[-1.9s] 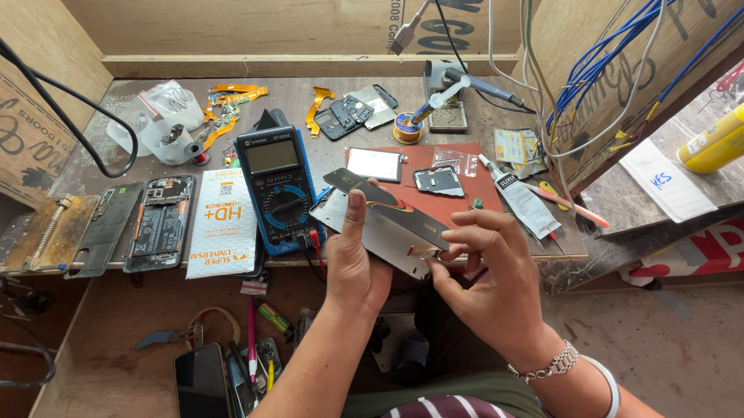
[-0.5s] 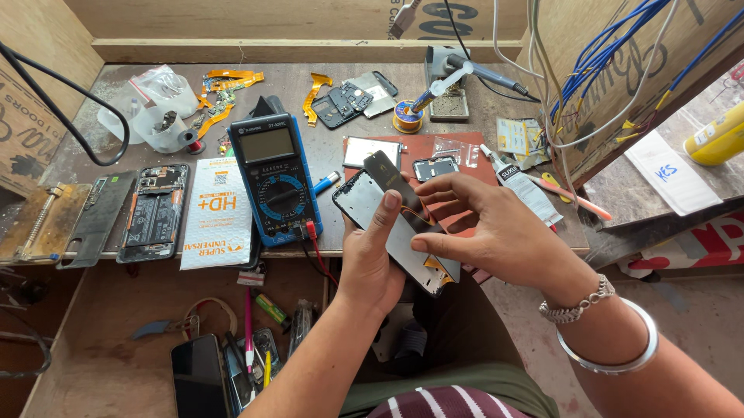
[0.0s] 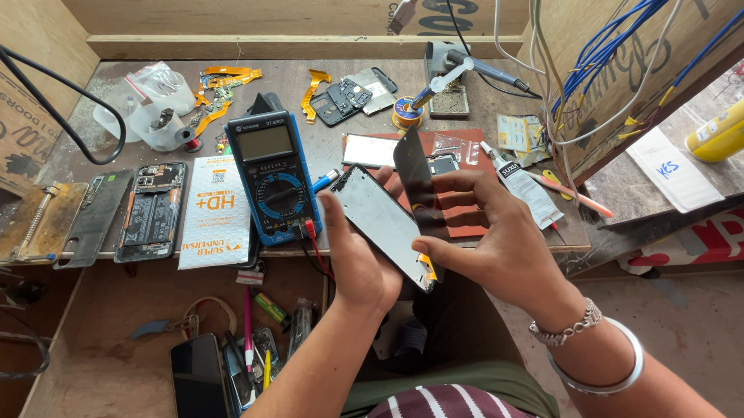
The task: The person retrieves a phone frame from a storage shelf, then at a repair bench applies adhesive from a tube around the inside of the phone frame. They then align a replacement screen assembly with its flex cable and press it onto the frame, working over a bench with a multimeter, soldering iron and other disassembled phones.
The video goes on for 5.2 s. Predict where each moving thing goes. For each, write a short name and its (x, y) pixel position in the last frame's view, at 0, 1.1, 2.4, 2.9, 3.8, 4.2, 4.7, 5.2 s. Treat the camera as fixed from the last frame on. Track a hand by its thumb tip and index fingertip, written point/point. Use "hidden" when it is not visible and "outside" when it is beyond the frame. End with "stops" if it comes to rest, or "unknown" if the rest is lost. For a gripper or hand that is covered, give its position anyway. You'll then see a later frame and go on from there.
phone frame: (381, 225) (376, 223) (368, 225) (369, 235) (369, 239) hidden hidden hidden
black replacement screen assembly: (420, 200) (409, 211) (398, 225) (389, 229) (389, 231) (394, 235) (421, 252) (421, 251)
left hand: (320, 196)/(385, 169) (317, 206)/(364, 172) (324, 206)/(384, 182) (322, 208)/(380, 180) (322, 210)/(383, 186) (371, 211)/(381, 177) (397, 221)/(396, 197) (393, 221)/(399, 211)
right hand: (418, 248)/(436, 184) (404, 263)/(422, 197) (398, 271)/(412, 208) (394, 275)/(408, 212) (392, 278)/(400, 222) (406, 253)/(409, 219) (435, 204)/(435, 194) (443, 204)/(444, 202)

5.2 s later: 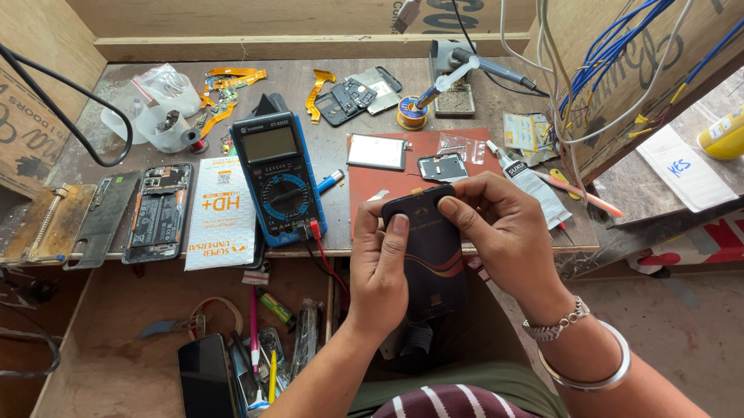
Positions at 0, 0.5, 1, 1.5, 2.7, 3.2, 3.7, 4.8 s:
black replacement screen assembly: (427, 252) (428, 255) (432, 252) (431, 258) (393, 219) (393, 220) (388, 217) (398, 206)
left hand: (398, 221)/(404, 212) (398, 220)/(408, 209) (413, 225)/(422, 204) (420, 216)/(421, 197) (365, 205)/(353, 183) (368, 209)/(352, 188) (368, 202)/(344, 185) (396, 223)/(379, 198)
right hand: (448, 204)/(450, 202) (443, 214)/(451, 206) (455, 201)/(457, 202) (446, 198)/(446, 202) (446, 258)/(445, 251) (445, 256)/(444, 252) (435, 261)/(436, 237) (437, 251)/(440, 238)

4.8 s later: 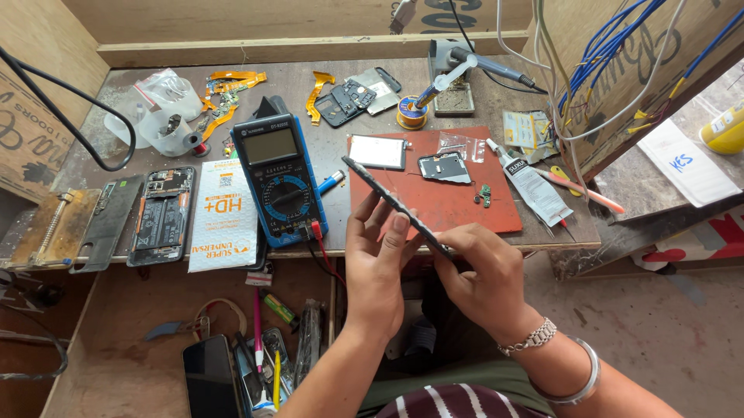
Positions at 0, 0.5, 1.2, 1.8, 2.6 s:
phone frame: (395, 209) (380, 200) (386, 167) (378, 162) (381, 162)
left hand: (397, 223)/(380, 198) (365, 207)/(378, 176) (354, 167)/(393, 145) (349, 164)/(386, 138) (351, 164)/(388, 137)
right hand: (438, 250)/(441, 237) (419, 280)/(448, 223) (468, 195)/(467, 193) (496, 184)/(495, 197) (491, 175)/(485, 165)

